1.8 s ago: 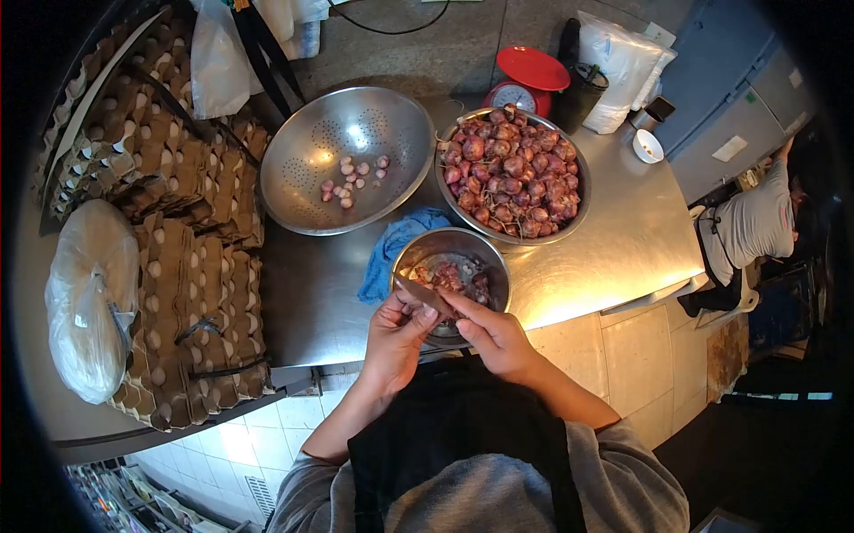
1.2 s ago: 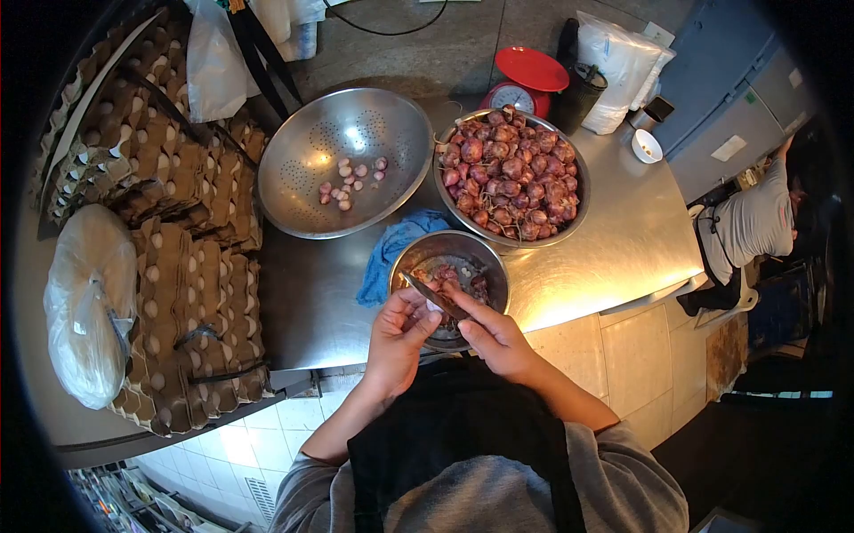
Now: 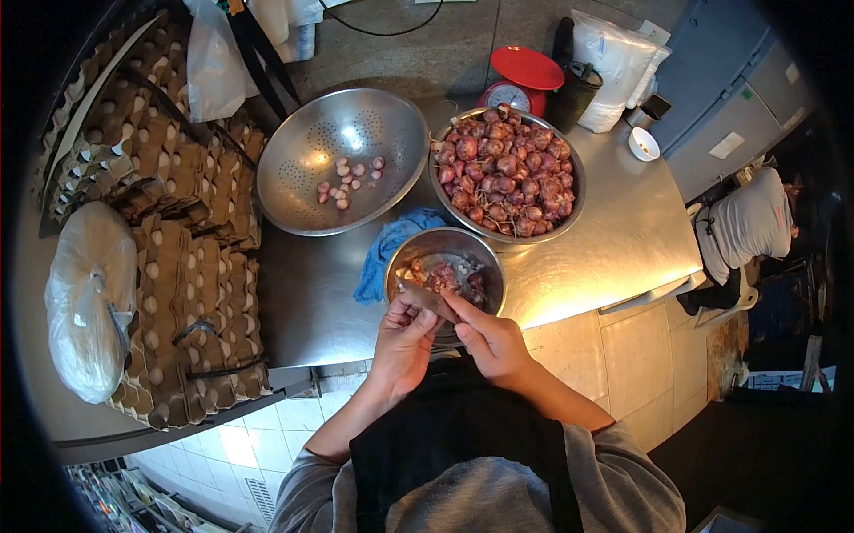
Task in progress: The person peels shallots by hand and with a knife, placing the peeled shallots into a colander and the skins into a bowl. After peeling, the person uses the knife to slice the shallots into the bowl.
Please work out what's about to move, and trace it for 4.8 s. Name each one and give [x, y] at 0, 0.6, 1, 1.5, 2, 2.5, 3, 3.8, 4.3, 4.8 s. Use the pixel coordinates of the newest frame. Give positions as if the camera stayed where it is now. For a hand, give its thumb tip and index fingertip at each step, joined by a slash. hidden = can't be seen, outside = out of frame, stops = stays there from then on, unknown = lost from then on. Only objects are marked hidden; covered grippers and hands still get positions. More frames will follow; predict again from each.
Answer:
small kitchen knife: [431, 301] [456, 272] [427, 313] [426, 305] [423, 308] [444, 281] [437, 299] [457, 272] [493, 262] [494, 271]
small shallot: [426, 306] [434, 307] [419, 313] [419, 312] [426, 299] [429, 302] [421, 298] [416, 282] hidden hidden
left hand: [430, 311]/[424, 290] [426, 313]/[422, 288] [429, 320]/[421, 295] [428, 317]/[420, 294] [431, 315]/[418, 284] [432, 314]/[411, 281] [427, 305]/[413, 278] [399, 281]/[410, 265] [380, 176]/[378, 160] [464, 280]/[466, 279]
right hand: [460, 330]/[451, 295] [475, 306]/[467, 280] [454, 340]/[446, 299] [456, 334]/[445, 300] [458, 334]/[450, 295] [471, 316]/[460, 285] [462, 323]/[453, 289] [479, 310]/[464, 288] [506, 298]/[496, 275] [508, 306]/[499, 282]

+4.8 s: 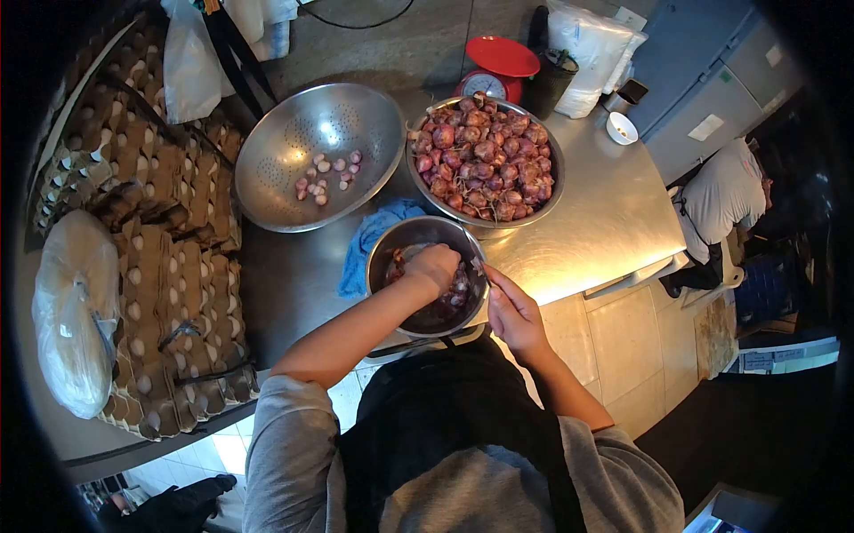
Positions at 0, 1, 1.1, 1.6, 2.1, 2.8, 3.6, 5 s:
small kitchen knife: [476, 256] [430, 268] [427, 266] [430, 291] [418, 277] [421, 271] [476, 255] [425, 281]
small shallot: hidden [442, 285] [443, 284] [440, 305] [428, 292] [431, 287] hidden hidden
purple shallot: hidden hidden hidden hidden hidden hidden [459, 199] [445, 299]
left hand: [446, 268]/[448, 267] [452, 290]/[447, 269] [440, 286]/[437, 269] [442, 305]/[436, 292] [428, 295]/[420, 284] [427, 285]/[421, 273] [462, 203]/[454, 193] [436, 297]/[433, 286]
right hand: [493, 290]/[482, 267] [466, 294]/[450, 264] [463, 292]/[445, 265] [472, 307]/[455, 271] [459, 298]/[443, 264] [460, 293]/[442, 263] [499, 286]/[479, 269] [461, 306]/[449, 284]

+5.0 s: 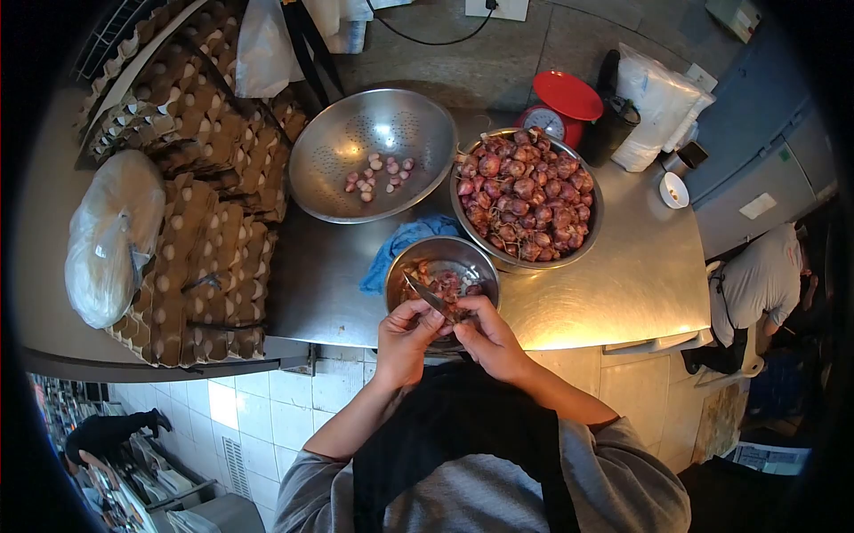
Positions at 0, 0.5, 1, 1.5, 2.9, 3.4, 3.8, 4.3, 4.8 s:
small kitchen knife: [431, 298] [440, 267] [457, 265] [440, 311] [450, 271] [440, 289] [441, 288] [443, 293] [447, 278]
purple shallot: [446, 320] [449, 297] [441, 297] [431, 311] [435, 313] [435, 303] [438, 300] [436, 308] [443, 305]
left hand: [438, 316]/[439, 305] [445, 301]/[443, 286] [435, 301]/[438, 280] [429, 308]/[429, 295] [438, 319]/[437, 294] [428, 310]/[426, 293] [432, 310]/[424, 292] [440, 319]/[415, 294] [442, 319]/[422, 297]
right hand: [457, 330]/[453, 308] [465, 303]/[468, 302] [479, 303]/[472, 272] [467, 339]/[459, 302] [472, 303]/[465, 287] [469, 329]/[452, 300] [469, 327]/[454, 296] [470, 327]/[455, 304] [474, 314]/[463, 293]

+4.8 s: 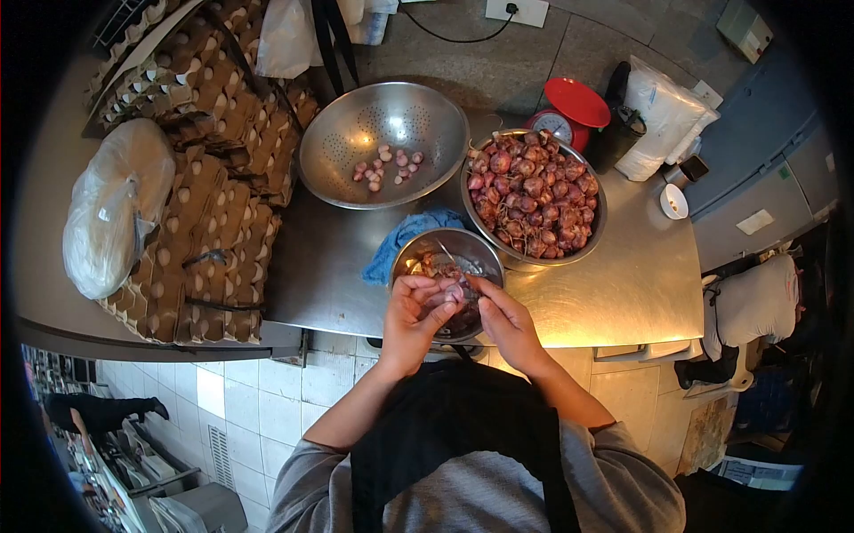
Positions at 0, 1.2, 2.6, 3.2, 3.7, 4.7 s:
left hand: [451, 306]/[432, 283] [444, 285]/[449, 269] [442, 285]/[445, 269] [440, 286]/[443, 273] stops

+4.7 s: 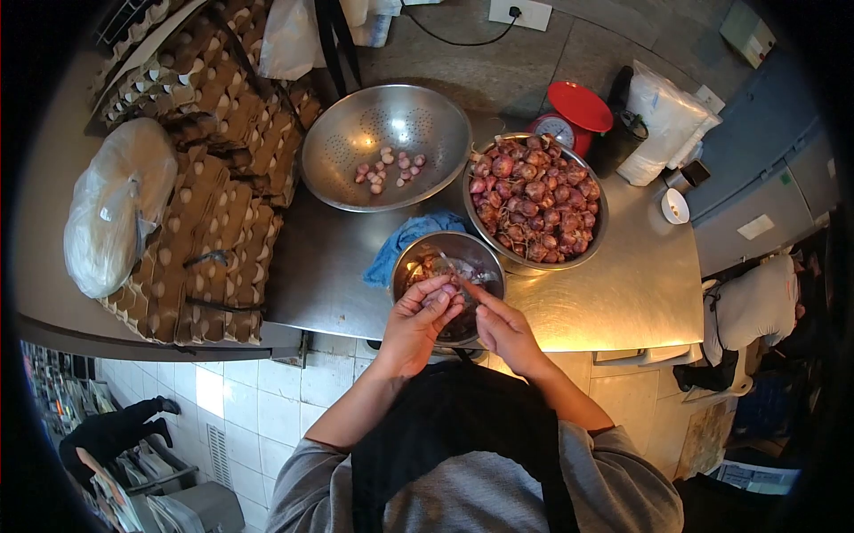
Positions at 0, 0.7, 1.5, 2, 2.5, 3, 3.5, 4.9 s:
small kitchen knife: [454, 274] [468, 278] [497, 271] [458, 318] [450, 304] [453, 273] [470, 269] [454, 277]
reddish shallot: hidden hidden [468, 264] [435, 302] [439, 311] [450, 297] [453, 281] [443, 289]
left hand: [441, 296]/[447, 278] [387, 147]/[384, 136] [465, 262]/[471, 243] [432, 300]/[439, 284] [436, 304]/[443, 292] [452, 304]/[449, 282] [461, 298]/[448, 271] [437, 291]/[431, 272]
right hand: [480, 314]/[469, 284] [491, 315]/[478, 291] [507, 310]/[507, 275] [484, 346]/[478, 309] [474, 334]/[468, 300] [472, 307]/[463, 295] [478, 299]/[479, 279] [479, 317]/[476, 278]

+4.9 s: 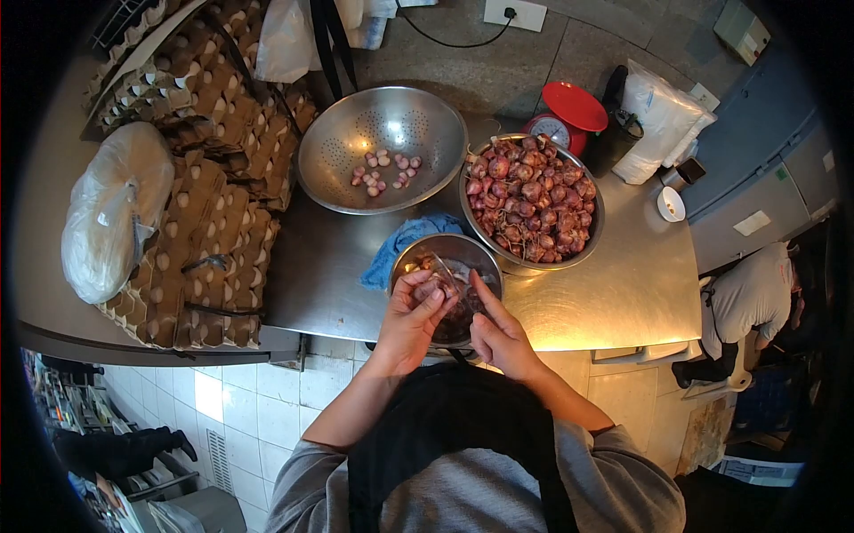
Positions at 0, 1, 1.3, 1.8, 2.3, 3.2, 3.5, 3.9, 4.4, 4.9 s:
small kitchen knife: [452, 278] [446, 282] [439, 287] [471, 259] [450, 279] [457, 260] [424, 250] [445, 275] [419, 319] [413, 282]
reddish shallot: [442, 290] [448, 287] [440, 294] [453, 296] [440, 287] [449, 288] [438, 284] [411, 289] [405, 301] [412, 303]
left hand: [435, 292]/[429, 274] [454, 303]/[432, 282] [451, 301]/[427, 283] [452, 300]/[435, 285] [449, 292]/[428, 282] [435, 263]/[449, 261] [436, 291]/[445, 283] [397, 285]/[411, 277] [398, 306]/[403, 288] [413, 313]/[408, 291]
right hand: [478, 318]/[474, 279] [474, 320]/[466, 289] [470, 319]/[465, 286] [484, 294]/[475, 273] [475, 312]/[471, 280] [452, 286]/[459, 253] [443, 298]/[460, 239] [451, 319]/[460, 279] [431, 350]/[432, 311] [427, 322]/[432, 306]

